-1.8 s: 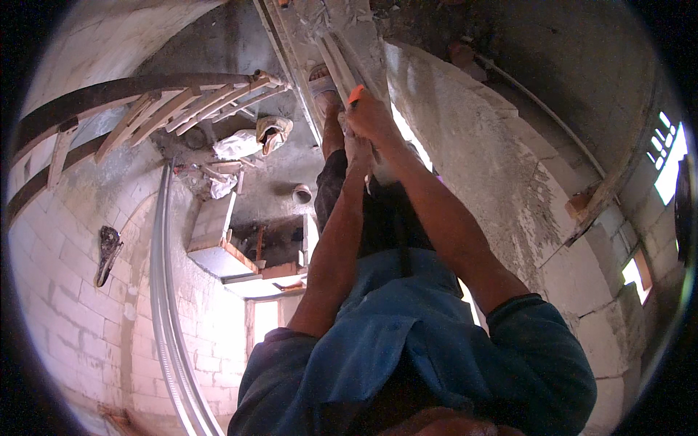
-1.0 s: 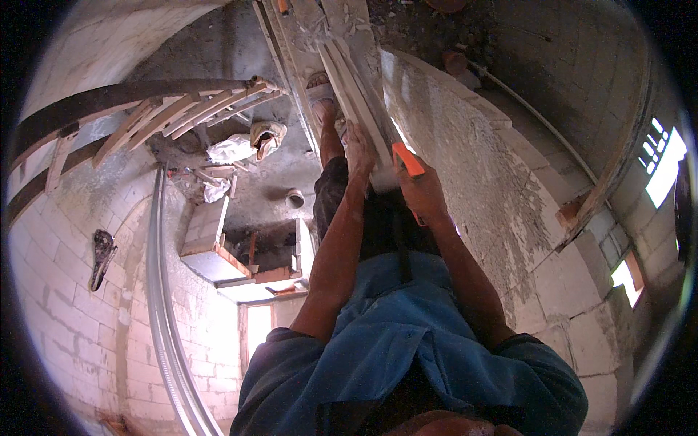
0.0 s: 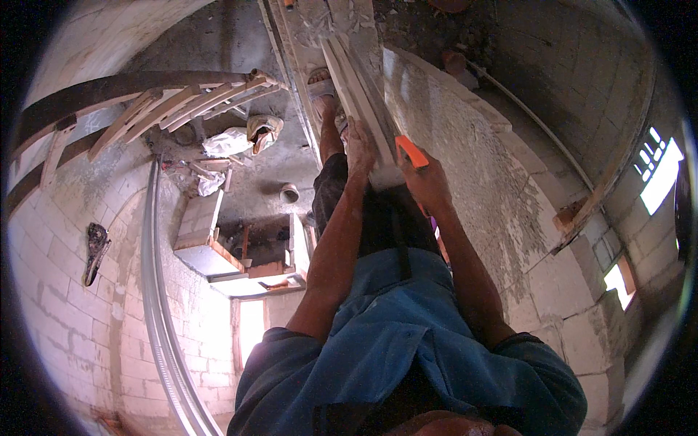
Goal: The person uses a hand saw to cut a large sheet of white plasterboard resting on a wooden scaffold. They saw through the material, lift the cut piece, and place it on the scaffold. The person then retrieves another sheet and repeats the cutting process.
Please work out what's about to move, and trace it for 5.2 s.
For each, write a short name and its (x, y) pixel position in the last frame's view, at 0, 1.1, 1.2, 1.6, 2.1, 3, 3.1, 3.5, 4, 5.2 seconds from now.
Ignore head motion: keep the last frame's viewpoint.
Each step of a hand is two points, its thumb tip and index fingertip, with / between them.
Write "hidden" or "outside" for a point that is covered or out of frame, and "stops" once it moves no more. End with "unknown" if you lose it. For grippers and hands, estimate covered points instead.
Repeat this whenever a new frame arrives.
hand saw with orange handle: (390, 126) (372, 72) (367, 68) (372, 75) (380, 109) (415, 187) (429, 201) (389, 122) (399, 149) (460, 204)
left hand: (359, 121)/(351, 117) (365, 120)/(355, 113) (366, 119)/(357, 111) (363, 126)/(353, 118) (366, 127)/(355, 121) (361, 125)/(348, 110) (364, 122)/(357, 117) (355, 113)/(346, 105) (324, 105)/(318, 102) (400, 65)/(385, 54)
right hand: (404, 162)/(409, 145) (376, 91)/(378, 86) (375, 86)/(376, 82) (376, 95)/(377, 86) (392, 143)/(394, 132) (425, 221)/(426, 204) (437, 245)/(438, 226) (392, 146)/(393, 147) (362, 166)/(366, 153) (437, 216)/(447, 201)

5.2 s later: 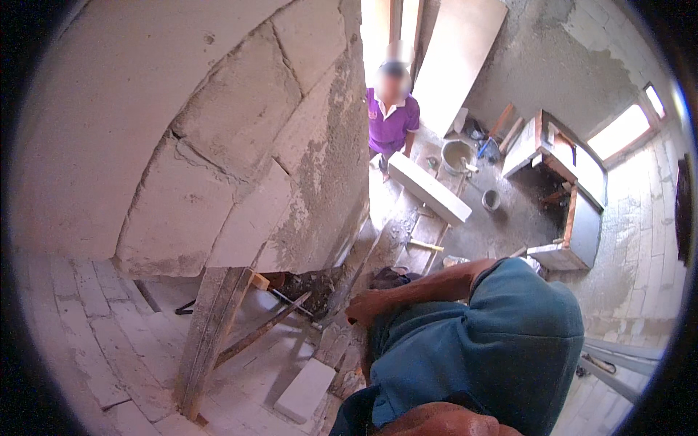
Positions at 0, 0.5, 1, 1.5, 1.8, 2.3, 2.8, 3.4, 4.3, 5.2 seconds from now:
hand saw with orange handle: (345, 313) (340, 317) (350, 323) (350, 320) (362, 319) (357, 330) (360, 329) (363, 346) (361, 336) (362, 333)
large white grooved block: hidden hidden hidden (357, 336) (365, 329) (381, 308) (376, 308) (371, 317) stops
left hand: (335, 351)/(338, 350) (339, 359)/(342, 358) (351, 342)/(354, 342) (361, 342)/(364, 342) (372, 338)/(377, 336) (380, 319)/(387, 318) (383, 315)/(383, 308) (379, 302)/(376, 309) stops
right hand: (363, 324)/(352, 320) (361, 330)/(353, 325) (369, 330)/(361, 324) (374, 330)/(367, 321) (378, 326)/(378, 315) (358, 324)/(364, 312) (362, 323)/(362, 314) (372, 339)/(365, 338) (366, 330)/(360, 324) (370, 326)/(362, 321)

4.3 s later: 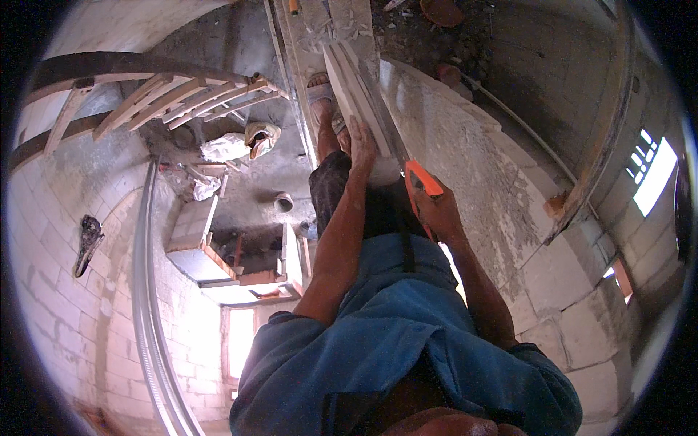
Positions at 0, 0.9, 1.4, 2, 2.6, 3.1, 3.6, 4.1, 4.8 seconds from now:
hand saw with orange handle: (402, 155) (403, 159) (405, 163) (375, 88) (394, 117) (389, 118) (404, 132) (386, 142) (372, 60)
large white grooved block: (362, 114) (365, 112) (362, 114) (367, 110) (364, 114) (358, 115) (359, 118) (342, 122) (351, 119)
left hand: (364, 132)/(355, 117) (366, 131)/(360, 120) (354, 127)/(351, 118) (372, 127)/(364, 118) (377, 124)/(360, 116) (363, 132)/(350, 122) (359, 87)/(334, 91) (345, 90)/(321, 96) (347, 90)/(330, 88)
right hand: (415, 192)/(418, 175) (415, 199)/(418, 182) (419, 203)/(422, 182) (382, 109)/(381, 97) (412, 127)/(424, 134) (399, 133)/(402, 136) (403, 159)/(407, 151) (383, 170)/(390, 160) (377, 87)/(384, 70)

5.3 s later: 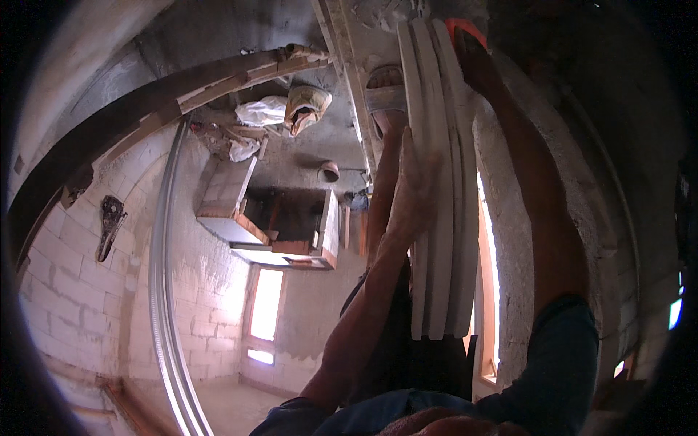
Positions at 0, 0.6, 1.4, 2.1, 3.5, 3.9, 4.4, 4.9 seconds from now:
hand saw with orange handle: (462, 31) hidden hidden (473, 47) stops
large white grooved block: (442, 180) (429, 177) (442, 197) (456, 210) (465, 238) (465, 225) (461, 243) (445, 227)
trowel with orange handle: hidden hidden (428, 6) (581, 196) (498, 235) (493, 267) (497, 231) (535, 258)
left hand: (441, 156)/(407, 127) (424, 154)/(401, 125) (427, 150)/(406, 128) (434, 220)/(421, 197) (451, 224)/(423, 186) (450, 216)/(425, 182) (463, 240)/(420, 174) (435, 218)/(430, 171)
right hand: (460, 52)/(456, 26) outside (428, 3)/outside (523, 266)/(527, 243) (515, 269)/(522, 250) (496, 289)/(508, 262) (495, 246)/(495, 228) (519, 277)/(521, 256)

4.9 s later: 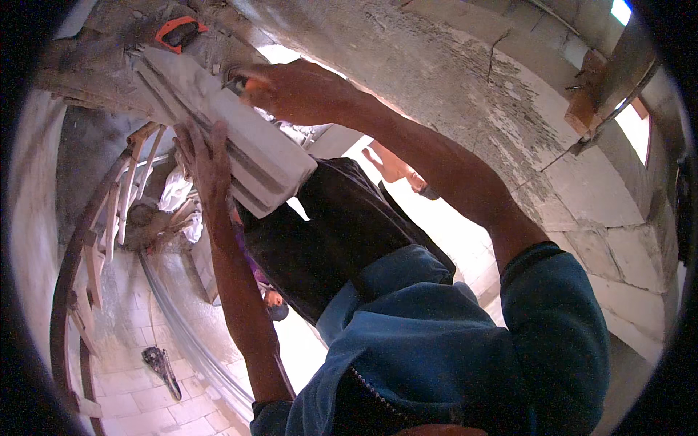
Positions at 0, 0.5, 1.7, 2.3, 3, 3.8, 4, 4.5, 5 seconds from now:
large white grooved block: (229, 133) (230, 117) (208, 127) (208, 127) (192, 130) (153, 138) (127, 154) (190, 140) (166, 162)
trowel with orange handle: (227, 85) (262, 90) (206, 75) (199, 94) (156, 49) (128, 35) stops
left hand: (227, 135)/(195, 119) (185, 100)/(177, 107) (181, 64)/(165, 53) (122, 88)/(127, 87) (231, 162)/(190, 155) (183, 202)/(154, 193) (127, 217)/(110, 207) (86, 119)/(92, 110) (138, 98)/(135, 112)
right hand: (250, 103)/(253, 90) (311, 117)/(309, 110) (255, 94)/(263, 85) (245, 105)/(251, 95) (194, 43)/(208, 36) (196, 26)/(192, 13) (229, 60)/(225, 46) (202, 72)/(195, 79) (193, 82)/(186, 88)

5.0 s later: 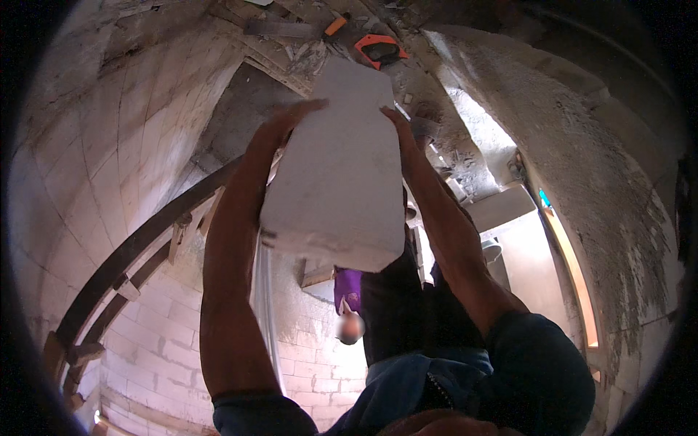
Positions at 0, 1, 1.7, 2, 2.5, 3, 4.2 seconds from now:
left hand: (333, 103)/(323, 110) (275, 348)/(350, 217) unknown

